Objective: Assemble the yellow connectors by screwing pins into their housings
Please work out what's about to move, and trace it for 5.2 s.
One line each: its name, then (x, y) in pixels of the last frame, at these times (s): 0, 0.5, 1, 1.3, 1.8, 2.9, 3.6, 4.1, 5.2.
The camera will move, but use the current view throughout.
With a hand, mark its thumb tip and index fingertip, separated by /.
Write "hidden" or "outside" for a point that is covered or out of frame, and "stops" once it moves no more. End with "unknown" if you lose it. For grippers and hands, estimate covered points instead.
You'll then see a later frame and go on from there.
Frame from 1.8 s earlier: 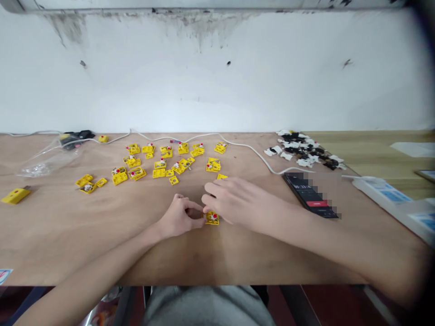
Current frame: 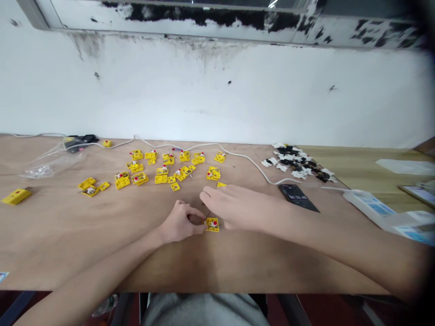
right hand: (222, 207)/(215, 209) (219, 207)/(218, 209) (217, 205)/(217, 210) (213, 207)/(215, 211) (214, 213)/(208, 209) (213, 204)/(203, 199) (211, 206)/(202, 205) (212, 210)/(199, 208) (212, 209)/(206, 204)

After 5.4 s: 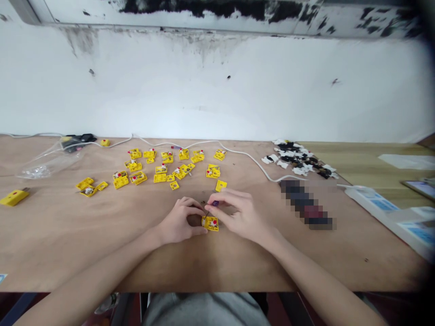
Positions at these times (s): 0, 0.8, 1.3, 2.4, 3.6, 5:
small purple-handled screwdriver: (213, 205) (223, 187) hidden hidden (225, 206) (217, 195)
left hand: (208, 234)/(209, 218) (198, 214)/(206, 207) (201, 214)/(205, 215) (200, 216)/(203, 214) (201, 211)/(201, 209) (202, 210)/(202, 211)
right hand: (210, 207)/(210, 207) (225, 188)/(217, 187) (206, 230)/(205, 213) (222, 204)/(217, 201) (217, 206)/(215, 209) (213, 197)/(205, 195)

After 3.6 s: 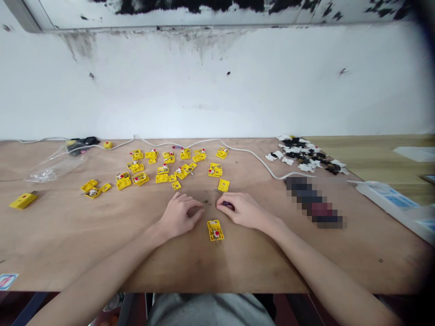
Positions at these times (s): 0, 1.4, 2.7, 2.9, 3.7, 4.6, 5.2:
small purple-handled screwdriver: (228, 206) (219, 194) (226, 190) (226, 191) (221, 197) (214, 208) (216, 208)
left hand: (204, 211)/(204, 209) (204, 210)/(205, 211) (206, 215)/(206, 217) (209, 219)/(209, 214) (209, 229)/(211, 224) (214, 224)/(210, 226) (213, 224)/(208, 227)
right hand: (220, 206)/(218, 209) (215, 197)/(207, 195) (228, 188)/(230, 179) (227, 189)/(228, 181) (221, 196)/(220, 186) (216, 211)/(208, 202) (217, 211)/(211, 201)

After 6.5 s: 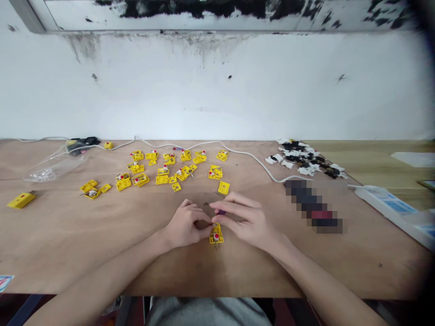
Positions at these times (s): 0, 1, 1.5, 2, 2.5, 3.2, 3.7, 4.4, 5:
open yellow connector housing with red and white insert: (216, 234) (215, 235) (215, 235) (214, 236) (214, 234) (214, 235) (214, 234) (204, 215) (206, 218)
left hand: (213, 227)/(210, 229) (212, 228)/(211, 229) (213, 227)/(212, 229) (213, 228)/(212, 229) (212, 227)/(214, 228) (212, 227)/(212, 229) (213, 226)/(212, 229) (193, 209)/(200, 203) (202, 229)/(202, 216)
right hand: (218, 217)/(210, 205) (222, 222)/(210, 210) (221, 218)/(210, 206) (219, 213)/(224, 209) (218, 221)/(204, 209) (223, 215)/(210, 218) (219, 207)/(215, 209) (210, 214)/(215, 208) (215, 214)/(210, 210)

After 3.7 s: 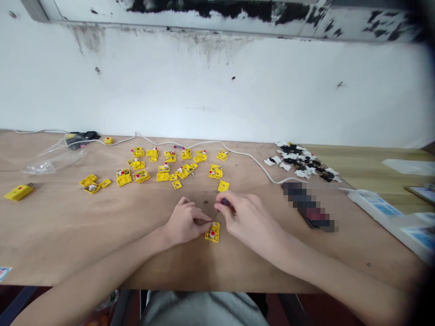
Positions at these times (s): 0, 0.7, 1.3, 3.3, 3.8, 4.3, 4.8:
open yellow connector housing with red and white insert: (213, 232) (204, 212) (206, 216) (212, 217) stops
small purple-handled screwdriver: (222, 205) hidden hidden (249, 182) stops
left hand: (212, 224)/(211, 227) (193, 207)/(200, 201) (202, 226)/(202, 213) unknown
right hand: (220, 205)/(216, 207) (210, 211)/(215, 206) (215, 212)/(210, 208) unknown

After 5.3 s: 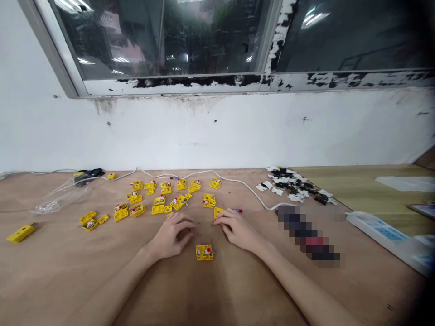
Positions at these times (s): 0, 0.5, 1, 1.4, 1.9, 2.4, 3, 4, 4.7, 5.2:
open yellow connector housing with red and white insert: (205, 253) (206, 256) (211, 269) stops
thin metal pin: (215, 225) (215, 225) (215, 225) (213, 225) (211, 230) (201, 228) (204, 240) (211, 258) (212, 256) hidden
left hand: (191, 234)/(197, 230) (203, 271)/(203, 254) (199, 246)/(201, 241) (194, 233)/(197, 231) (198, 238)/(201, 236) (201, 236)/(203, 232) (206, 244)/(208, 243) (210, 264)/(211, 268) (211, 264)/(210, 269) (209, 268)/(213, 261)
right hand: (223, 223)/(212, 226) (229, 217)/(220, 217) (224, 220)/(216, 220) (218, 222)/(217, 228) (219, 225)/(218, 228) (208, 230)/(204, 233) (216, 243)/(210, 244) (226, 270)/(219, 274) (231, 271)/(220, 264) (230, 278)/(227, 278)

